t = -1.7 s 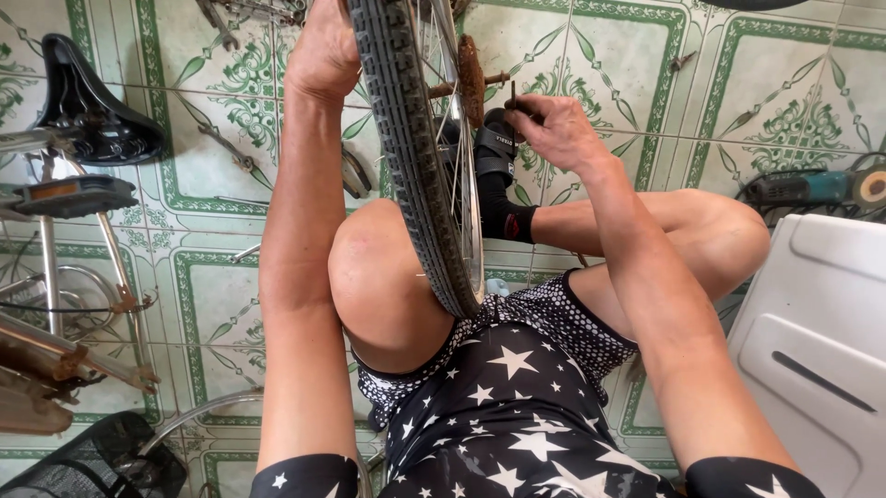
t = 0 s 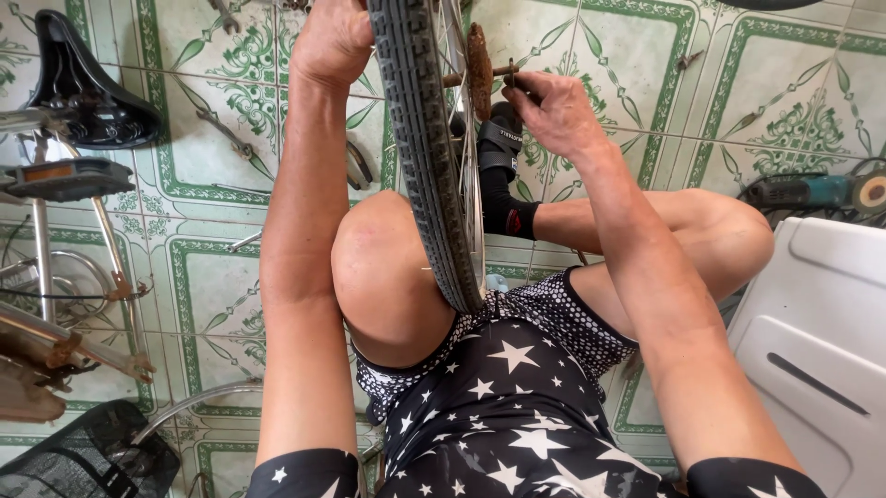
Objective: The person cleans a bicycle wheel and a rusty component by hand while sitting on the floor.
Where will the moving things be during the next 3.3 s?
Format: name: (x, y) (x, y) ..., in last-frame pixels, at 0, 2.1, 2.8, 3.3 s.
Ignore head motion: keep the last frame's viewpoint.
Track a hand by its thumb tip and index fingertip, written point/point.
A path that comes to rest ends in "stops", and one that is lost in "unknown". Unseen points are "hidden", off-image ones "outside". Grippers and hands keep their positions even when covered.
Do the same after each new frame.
rusty brown wrench: hidden hidden (390, 54) (383, 34)
right hand: (508, 88)/(506, 86) (507, 92)/(504, 95) (494, 90)/(489, 76) (508, 102)/(502, 104)

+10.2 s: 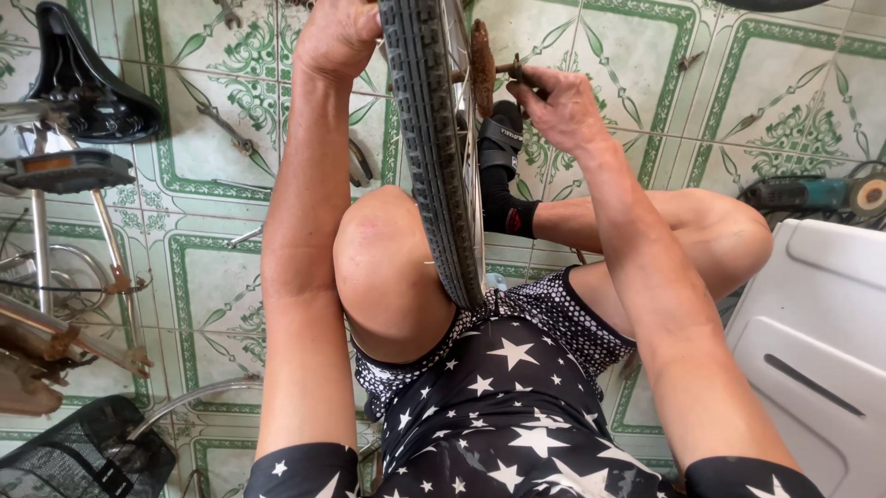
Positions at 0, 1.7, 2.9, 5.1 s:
dark open-end wrench: (525, 83) (524, 101) stops
right hand: (514, 85)/(509, 77) (517, 89)/(514, 95) (516, 104)/(513, 96) (514, 93)/(512, 93)

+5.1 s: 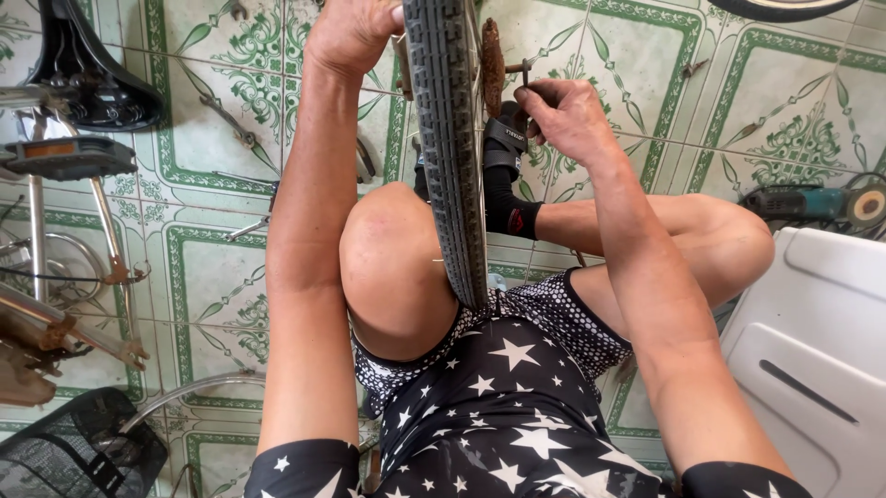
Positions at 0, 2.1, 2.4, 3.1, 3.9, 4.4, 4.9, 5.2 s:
bicycle wheel with rusty sprocket: hidden hidden (447, 121) (436, 97) (446, 119) (460, 123) (457, 123) (443, 117)
dark open-end wrench: (527, 97) (537, 106) (528, 99) (521, 87) (537, 108) (541, 110) (534, 104) (525, 91)
right hand: (520, 94)/(518, 94) (529, 84)/(530, 105) (522, 95)/(518, 99) (513, 94)/(509, 80) (531, 94)/(524, 112) (531, 91)/(528, 104) (527, 93)/(526, 100) (519, 98)/(516, 97)

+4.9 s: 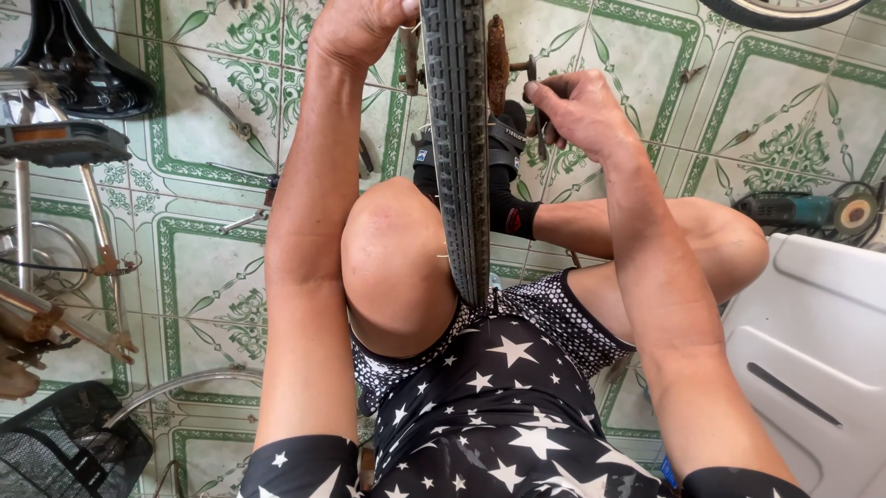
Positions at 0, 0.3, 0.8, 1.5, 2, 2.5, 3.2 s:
bicycle wheel with rusty sprocket: (458, 118) (446, 111) (438, 91) (448, 114) (452, 117) (455, 119) (443, 103)
dark open-end wrench: (536, 100) (527, 86) (523, 78) (536, 106) (538, 102) (534, 94) (543, 104)
left hand: (434, 22)/(431, 9) (408, 15)/outside outside (429, 11)/(424, 3) unknown
right hand: (530, 88)/(527, 95) (521, 93)/(517, 92) (516, 85)/(512, 76) (530, 91)/(528, 100) (528, 89)/(532, 99) (524, 89)/(523, 87) (536, 99)/(536, 101)

